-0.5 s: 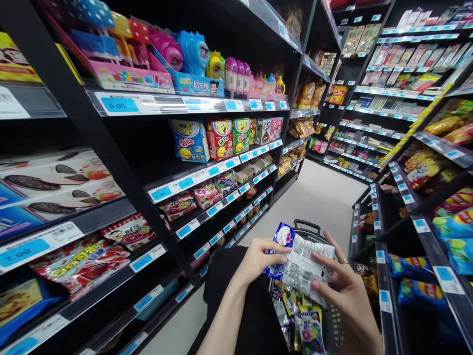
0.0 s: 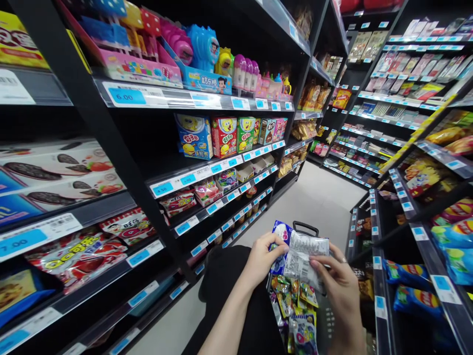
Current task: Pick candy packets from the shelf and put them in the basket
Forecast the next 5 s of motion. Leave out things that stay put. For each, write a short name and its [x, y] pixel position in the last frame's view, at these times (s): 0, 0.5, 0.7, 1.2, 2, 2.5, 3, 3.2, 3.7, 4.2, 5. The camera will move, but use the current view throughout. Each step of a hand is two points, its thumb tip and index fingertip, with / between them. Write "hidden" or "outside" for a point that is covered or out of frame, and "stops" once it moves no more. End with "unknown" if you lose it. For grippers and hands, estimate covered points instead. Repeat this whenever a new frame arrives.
blue and white blueberry QQ candy packet: [299, 256] [295, 253] [297, 253] [297, 253] [300, 254] [302, 249] [295, 238] [293, 238] [294, 239] [287, 236] [283, 240]
left hand: [289, 247]/[288, 251] [285, 243]/[275, 238] [283, 241]/[276, 240] [282, 239]/[275, 240] [284, 241]/[279, 243] [280, 248]/[285, 231] [274, 231]/[267, 246] [273, 230]/[267, 244] [273, 230]/[264, 245] [274, 225]/[280, 229] [287, 247]/[283, 235]
right hand: [314, 261]/[310, 263] [309, 252]/[319, 250] [313, 251]/[320, 246] [321, 249]/[323, 244] [328, 249]/[326, 243] [320, 257]/[326, 236] [315, 248]/[312, 251] [314, 247]/[312, 255] [316, 246]/[312, 253] [307, 255]/[305, 248] [298, 248]/[296, 240]

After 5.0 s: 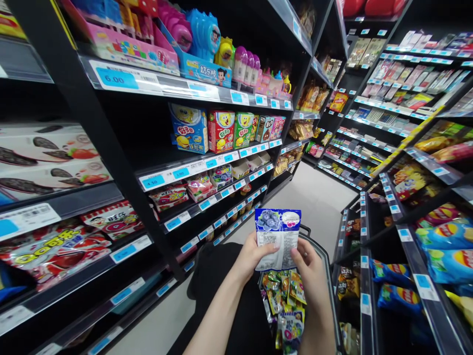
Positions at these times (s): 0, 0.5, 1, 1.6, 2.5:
blue and white blueberry QQ candy packet: [277, 239] [280, 239] [291, 231] [286, 232] [306, 225]
left hand: [281, 245]/[278, 234] [285, 246]/[280, 232] [301, 258]/[291, 225] [278, 243]/[282, 233] [295, 276]/[302, 230]
right hand: [292, 247]/[290, 239] [292, 246]/[291, 240] [300, 244]/[298, 236] [308, 245]/[305, 240] [295, 243]/[301, 232]

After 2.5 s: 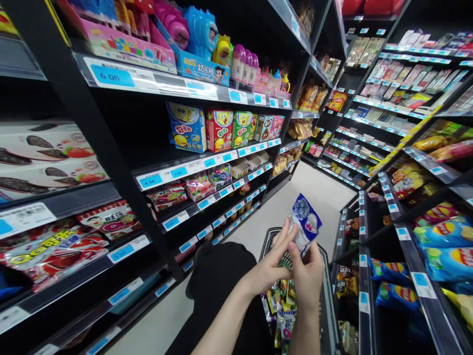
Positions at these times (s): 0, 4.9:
left hand: [293, 274]/[300, 229] [226, 214]/[234, 205]
right hand: [293, 242]/[299, 231] [245, 215]/[236, 214]

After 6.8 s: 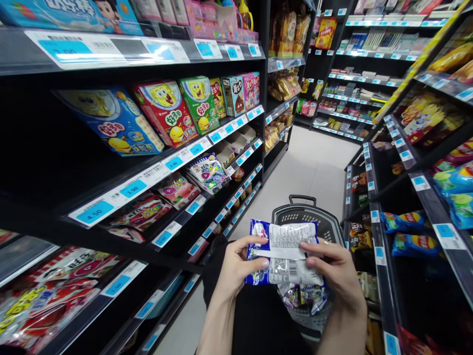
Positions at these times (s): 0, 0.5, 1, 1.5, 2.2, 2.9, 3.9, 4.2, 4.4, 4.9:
blue and white blueberry QQ candy packet: [282, 253] [284, 254] [278, 251] [277, 246] [271, 235] [288, 250] [311, 281] [302, 261] [293, 241] [292, 246]
left hand: [271, 264]/[266, 244] [267, 248]/[265, 256] [260, 244]/[252, 245] [249, 237]/[249, 228] [275, 256]/[265, 226] [284, 280]/[279, 237] [293, 311]/[298, 273] [290, 278]/[294, 264] [286, 260]/[290, 250] [289, 270]/[294, 256]
right hand: [302, 257]/[302, 246] [306, 247]/[308, 260] [302, 240]/[306, 240] [306, 233]/[305, 234] [277, 250]/[280, 234] [290, 231]/[299, 228] [328, 263]/[302, 243] [320, 227]/[293, 215] [299, 234]/[299, 221] [291, 231]/[296, 222]

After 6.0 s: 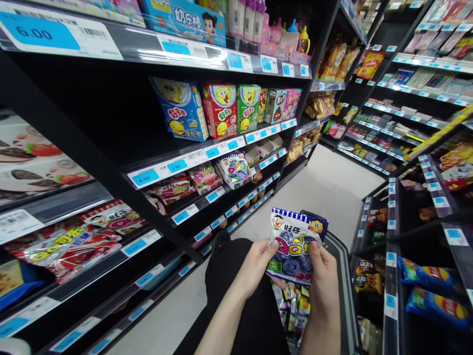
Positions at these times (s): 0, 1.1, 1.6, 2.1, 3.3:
blue and white blueberry QQ candy packet: [294, 247] [288, 254] [287, 254] [284, 264] [291, 289]
left hand: [282, 240]/[294, 244] [279, 238]/[284, 240] [275, 234]/[275, 255] [271, 241]/[270, 256] [272, 251]/[266, 281]
right hand: [308, 242]/[299, 244] [301, 240]/[294, 240] [306, 235]/[299, 241] [297, 247]/[296, 246] [319, 265]/[312, 283]

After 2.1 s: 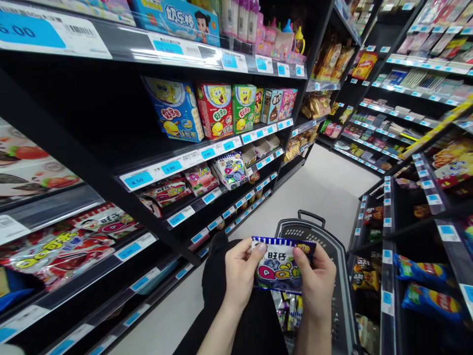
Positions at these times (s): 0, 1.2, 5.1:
blue and white blueberry QQ candy packet: [281, 264] [288, 290] hidden
blue and white blueberry QQ candy packet: [231, 171] [231, 171] [184, 300]
left hand: [267, 242]/[266, 257] [269, 252]/[263, 282] unknown
right hand: [293, 247]/[293, 246] [315, 264]/[308, 283] [265, 260]/[253, 240]

